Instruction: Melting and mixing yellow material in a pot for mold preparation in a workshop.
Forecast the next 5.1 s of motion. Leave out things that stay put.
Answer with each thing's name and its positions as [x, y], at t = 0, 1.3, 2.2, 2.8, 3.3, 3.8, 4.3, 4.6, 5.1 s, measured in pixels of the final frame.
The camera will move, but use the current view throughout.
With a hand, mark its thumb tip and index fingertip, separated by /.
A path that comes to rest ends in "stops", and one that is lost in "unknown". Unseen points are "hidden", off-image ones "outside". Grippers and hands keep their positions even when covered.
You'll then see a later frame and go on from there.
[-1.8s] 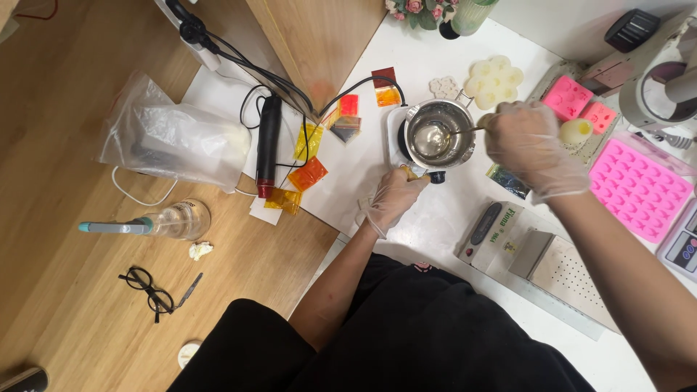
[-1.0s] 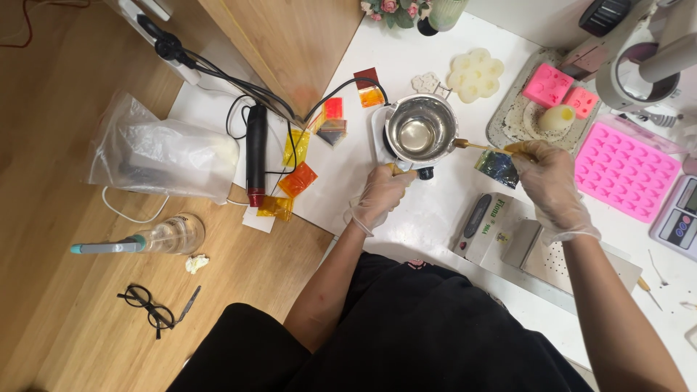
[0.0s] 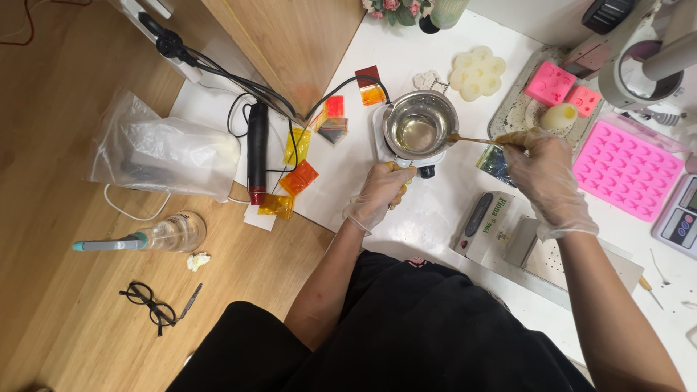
metal stirring spoon with yellow handle: [488, 142] [491, 139] [488, 136] [496, 129] stops
right hand: [507, 151]/[499, 142] [515, 150]/[505, 139] [510, 147]/[501, 134] [517, 135]/[511, 125] [517, 140]/[505, 131] stops

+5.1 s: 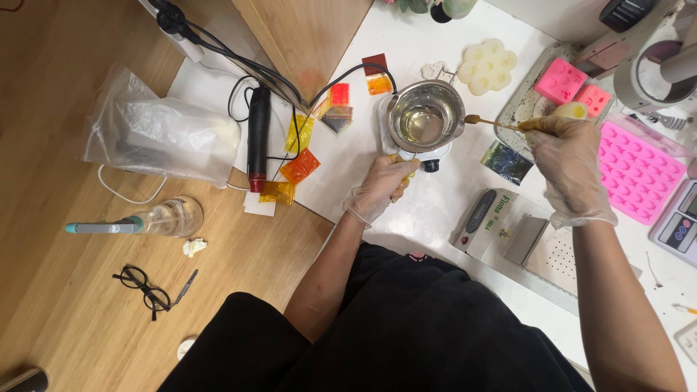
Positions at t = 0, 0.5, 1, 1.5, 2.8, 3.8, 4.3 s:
metal stirring spoon with yellow handle: [505, 125] [502, 125] [505, 123] [504, 122] [503, 125] [497, 109] [487, 119]
right hand: [531, 138]/[521, 124] [526, 134]/[514, 122] [530, 134]/[519, 121] [527, 132]/[520, 121] [528, 138]/[519, 127] [525, 109]/[509, 105] [507, 115]/[499, 113]

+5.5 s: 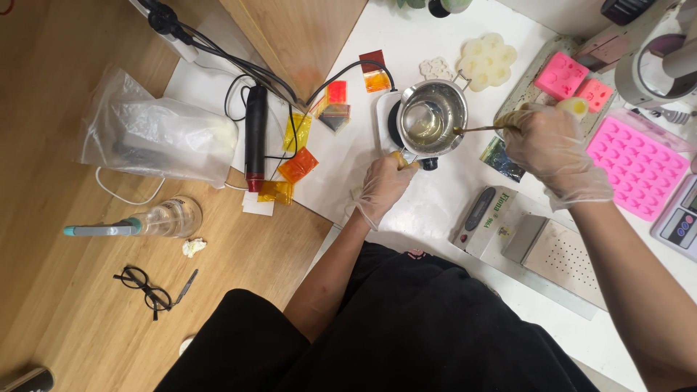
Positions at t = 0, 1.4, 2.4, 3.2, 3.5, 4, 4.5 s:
metal stirring spoon with yellow handle: [488, 127] [464, 115] [464, 110] [467, 114] [471, 97] [472, 101] [448, 122]
right hand: [515, 130]/[497, 126] [466, 106]/[481, 109] [478, 102]/[490, 109] [478, 109]/[487, 105] [478, 87]/[484, 96] [478, 92]/[493, 105] [466, 131]/[465, 105]

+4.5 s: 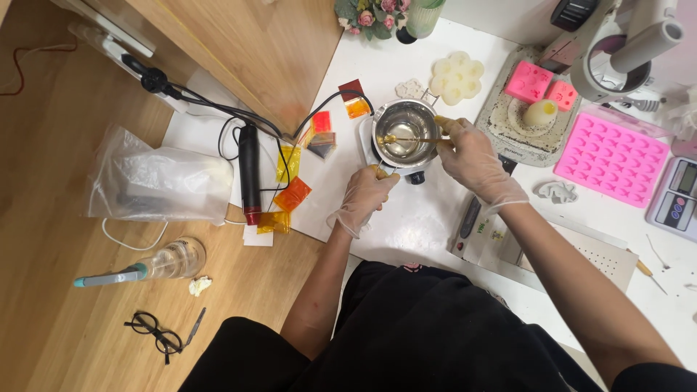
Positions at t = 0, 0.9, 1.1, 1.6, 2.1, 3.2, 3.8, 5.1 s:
metal stirring spoon with yellow handle: [421, 139] [425, 140] [439, 123] [429, 124] [416, 106] [411, 108] [430, 122] [421, 113]
left hand: [397, 179]/[388, 187] [377, 174]/[382, 184] [376, 171]/[383, 184] [381, 166]/[377, 172] [361, 157]/[357, 160] [357, 146]/[351, 148] [357, 147]/[350, 143] [360, 147]/[352, 154]
right hand: [438, 146]/[434, 123] [445, 142]/[436, 140] [455, 129]/[448, 123] [434, 127]/[430, 123] [429, 96]/[421, 97] [425, 93]/[417, 93] [439, 103]/[435, 109] [437, 87]/[430, 91]

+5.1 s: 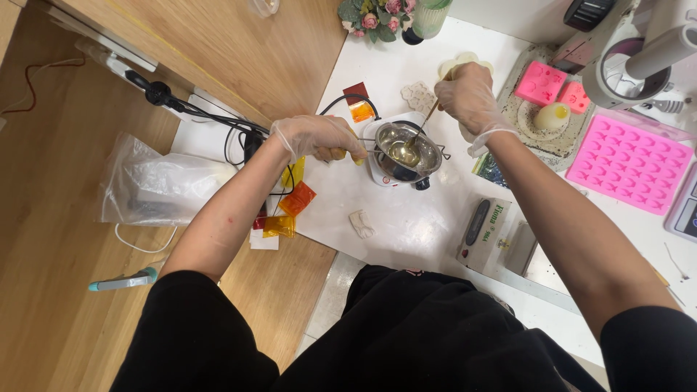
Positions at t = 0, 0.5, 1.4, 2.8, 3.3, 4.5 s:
metal stirring spoon with yellow handle: [428, 117] [426, 113] [414, 112] [407, 112] [410, 101] [435, 144]
right hand: [445, 90]/[438, 94] [441, 88]/[433, 91] [428, 87]/[420, 89] [422, 95]/[412, 98] [424, 78]/[416, 78] [453, 150]/[451, 155]

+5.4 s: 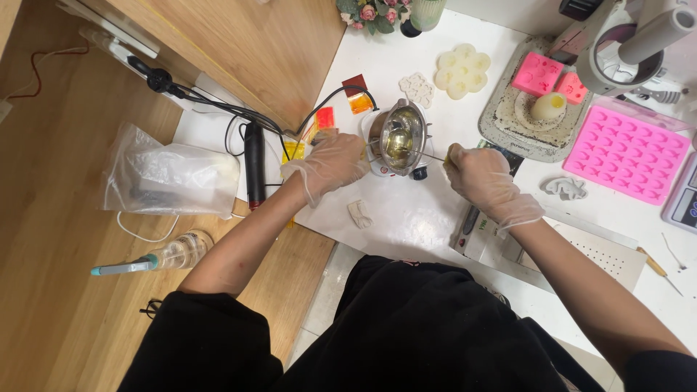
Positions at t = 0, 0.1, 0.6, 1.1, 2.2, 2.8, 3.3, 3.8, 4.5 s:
metal stirring spoon with yellow handle: [430, 156] [429, 151] [432, 163] [437, 158] [437, 153] [435, 161] [438, 174] [438, 165] [446, 138]
right hand: [448, 168]/[459, 165] [451, 162]/[463, 168] [448, 170]/[463, 187] [455, 167]/[466, 186] [452, 167]/[461, 174] [451, 179]/[462, 182] [455, 181]/[467, 195] [455, 178]/[466, 185] [461, 142]/[475, 158]

